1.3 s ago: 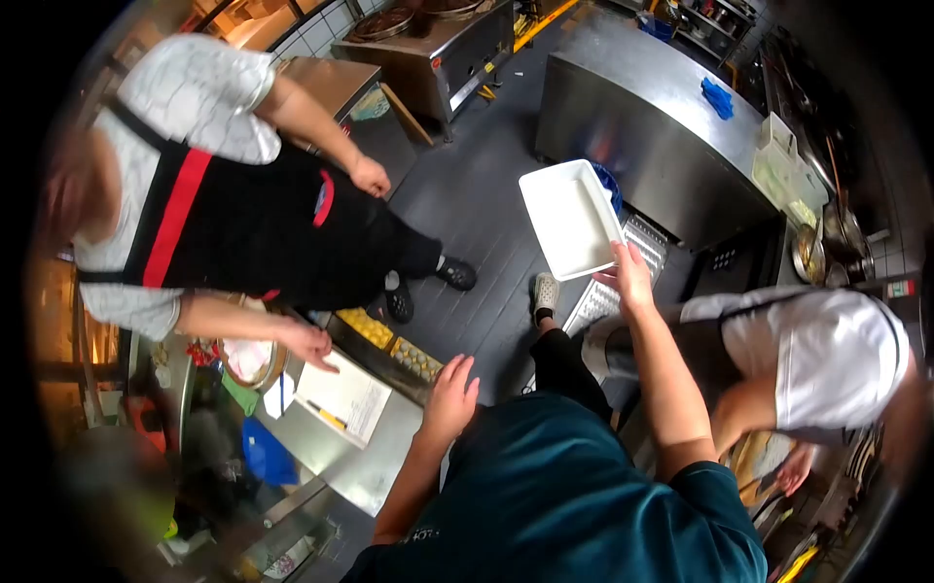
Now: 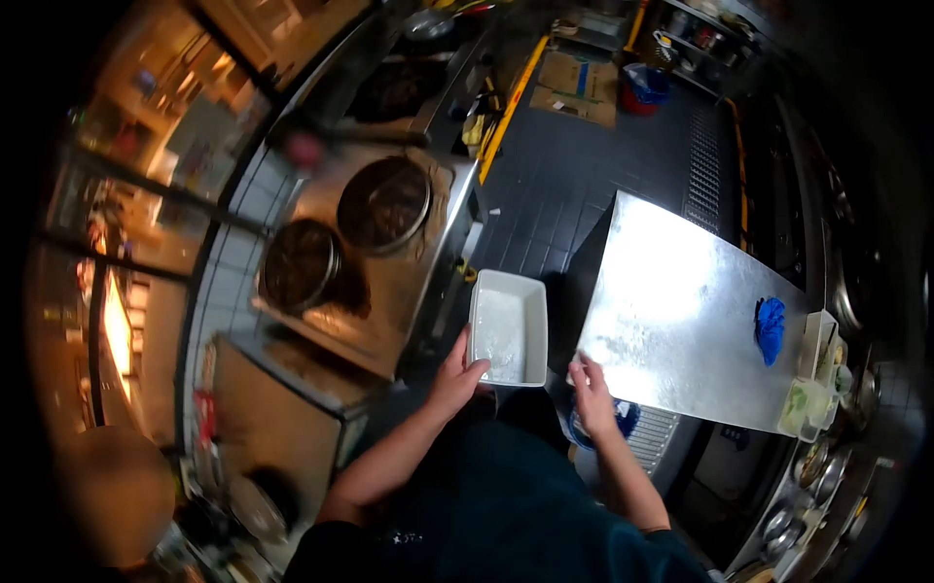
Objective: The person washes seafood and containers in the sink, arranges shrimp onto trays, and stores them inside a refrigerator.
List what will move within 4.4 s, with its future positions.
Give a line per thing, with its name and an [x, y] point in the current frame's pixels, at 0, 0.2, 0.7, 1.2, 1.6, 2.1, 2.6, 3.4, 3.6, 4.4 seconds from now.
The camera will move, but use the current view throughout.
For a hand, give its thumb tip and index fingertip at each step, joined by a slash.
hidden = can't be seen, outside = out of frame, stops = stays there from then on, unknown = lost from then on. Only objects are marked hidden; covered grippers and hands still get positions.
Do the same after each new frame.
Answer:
white rectangular plastic tub: [508, 329] [501, 267] [523, 146] [598, 49] outside outside outside outside outside hidden
left hand: [487, 362]/[473, 327] [475, 289]/[470, 266] [508, 144]/[506, 140] [589, 41]/[590, 43] outside outside outside outside outside outside
right hand: [577, 367]/[583, 358] [608, 311]/[624, 301] [611, 152]/[621, 144] [645, 36]/[656, 29] outside outside outside outside outside outside

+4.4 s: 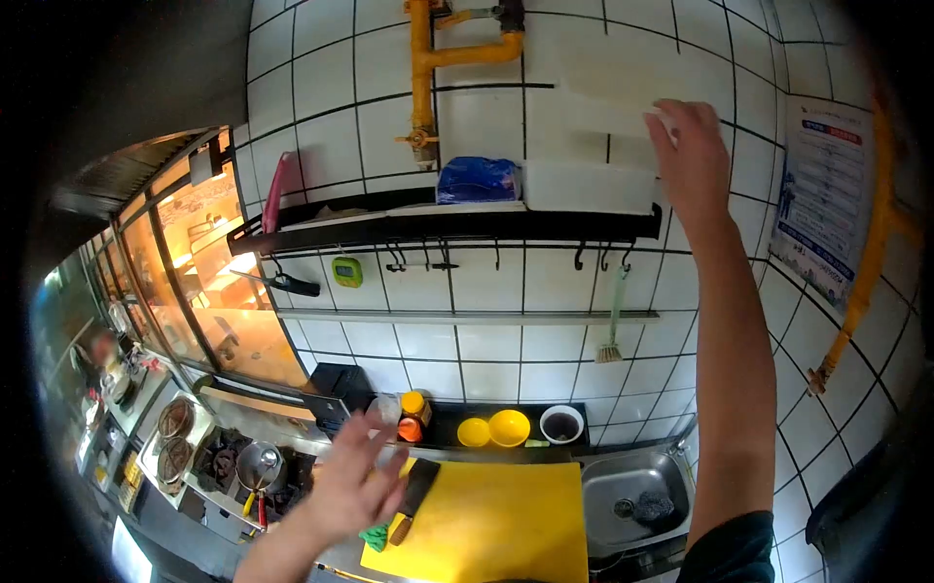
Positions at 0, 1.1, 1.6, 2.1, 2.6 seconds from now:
cleaver with wooden handle: [417, 488] [414, 489] [427, 498] outside outside
left hand: [397, 482]/[403, 453] [401, 546]/[398, 527] [416, 551]/[423, 523] outside outside
right hand: [652, 127]/[660, 113] [564, 518]/[560, 500] outside outside outside

